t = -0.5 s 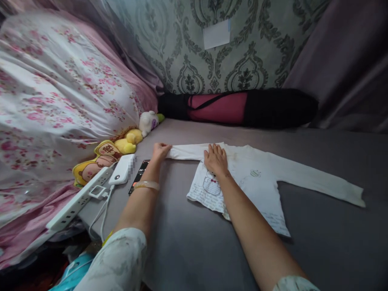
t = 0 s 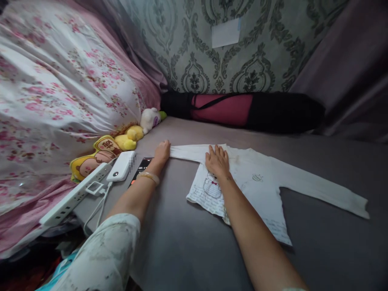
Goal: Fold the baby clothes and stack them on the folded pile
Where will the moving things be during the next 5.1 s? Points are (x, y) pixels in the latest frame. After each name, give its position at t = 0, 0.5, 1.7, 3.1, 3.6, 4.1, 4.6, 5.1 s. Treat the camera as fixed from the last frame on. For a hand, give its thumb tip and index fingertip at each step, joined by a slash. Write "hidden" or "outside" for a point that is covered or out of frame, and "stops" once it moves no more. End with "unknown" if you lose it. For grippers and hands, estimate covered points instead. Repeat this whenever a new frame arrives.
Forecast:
right hand: (207, 153)/(210, 146) (207, 154)/(210, 146) (207, 154)/(210, 146) (276, 184)/(272, 186) (276, 219)/(281, 228) (278, 223)/(283, 223) (279, 230)/(285, 231) (235, 233)/(232, 224)

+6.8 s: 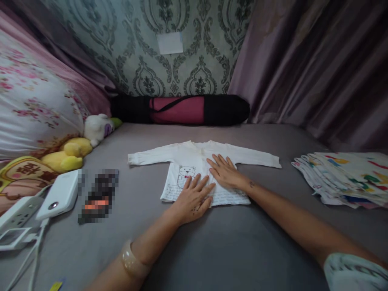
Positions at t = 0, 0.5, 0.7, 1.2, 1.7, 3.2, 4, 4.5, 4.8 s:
left hand: (212, 200)/(215, 184) (212, 200)/(213, 184) (212, 200)/(212, 185) (212, 201)/(209, 181) (178, 177)/(175, 174) (163, 184)/(163, 192) (166, 181)/(164, 184) (166, 185)/(162, 193) (164, 181)/(160, 191)
right hand: (210, 170)/(207, 160) (206, 148)/(207, 142) (206, 158)/(206, 149) (223, 214)/(214, 194) (205, 194)/(201, 198) (175, 143)/(176, 139) (176, 170)/(180, 159) (174, 176)/(179, 163) (166, 189)/(171, 173)

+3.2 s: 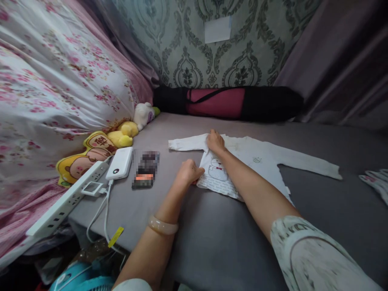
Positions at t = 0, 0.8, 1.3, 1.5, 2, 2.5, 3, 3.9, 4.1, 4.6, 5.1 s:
left hand: (199, 172)/(198, 179) (200, 170)/(198, 172) (201, 173)/(198, 180) (200, 169)/(196, 178) (204, 162)/(203, 164) (210, 163)/(214, 153) (211, 163)/(210, 153) (212, 163)/(210, 155) (221, 167)/(221, 159) (232, 178)/(228, 167) (238, 183)/(233, 169)
right hand: (210, 135)/(210, 131) (211, 161)/(214, 152) (209, 166)/(213, 155) (202, 177)/(206, 163) (203, 216)/(196, 202) (224, 131)/(223, 135) (225, 133)/(223, 133) (232, 134)/(233, 130) (242, 141)/(246, 137) (243, 151)/(244, 143) (239, 187)/(241, 169)

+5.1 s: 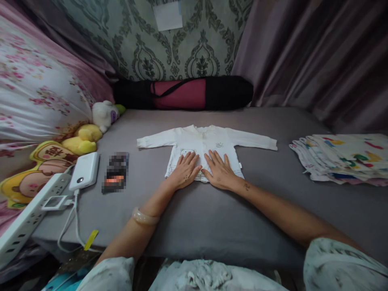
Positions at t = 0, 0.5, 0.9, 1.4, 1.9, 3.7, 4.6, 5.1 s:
left hand: (201, 167)/(199, 156) (204, 174)/(203, 160) (204, 174)/(203, 160) (204, 175)/(203, 159) (206, 164)/(203, 159) unknown
right hand: (203, 170)/(205, 155) (217, 163)/(217, 151) (250, 136)/(246, 136) (269, 142)/(270, 141) (259, 126)/(259, 125) (239, 110)/(236, 113) (202, 125)/(201, 130) (228, 124)/(225, 124)

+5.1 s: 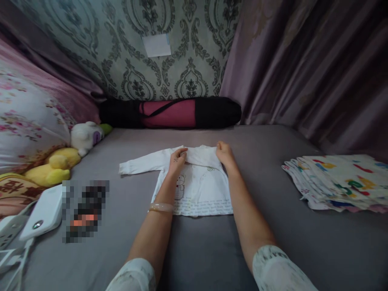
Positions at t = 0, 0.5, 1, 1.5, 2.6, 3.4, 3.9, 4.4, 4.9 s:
left hand: (186, 154)/(188, 149) (183, 157)/(188, 152) (182, 161)/(187, 153) (186, 157)/(188, 155) (174, 155)/(175, 152) (152, 156)/(150, 155) (129, 166)/(120, 168) (123, 157)/(123, 159) (140, 138)/(137, 142)
right hand: (218, 145)/(215, 144) (205, 154)/(213, 148) (205, 154)/(213, 148) (207, 154)/(216, 149) (183, 159)/(185, 152) (176, 160)/(182, 151) (176, 159)/(181, 150) (165, 162)/(168, 153) (160, 167)/(166, 150)

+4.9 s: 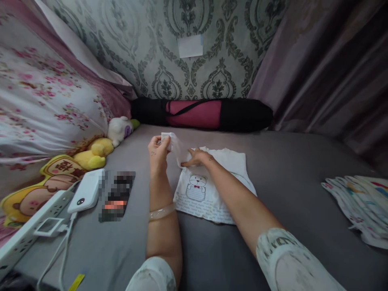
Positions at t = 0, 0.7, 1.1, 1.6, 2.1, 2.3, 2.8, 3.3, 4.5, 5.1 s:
left hand: (170, 137)/(166, 140) (213, 146)/(215, 151) (194, 158)/(198, 150) (195, 159)/(197, 150) (207, 158)/(207, 152) (207, 158)/(204, 152) (209, 158)/(203, 152) (209, 157)/(202, 151) (213, 160)/(210, 153) (211, 158)/(207, 151)
right hand: (183, 166)/(188, 150) (230, 147)/(216, 153) (222, 157)/(220, 154) (234, 160)/(231, 154) (211, 162)/(210, 153) (211, 162)/(211, 154) (213, 162)/(215, 153) (216, 160)/(221, 152) (217, 160)/(217, 152) (223, 158)/(226, 150)

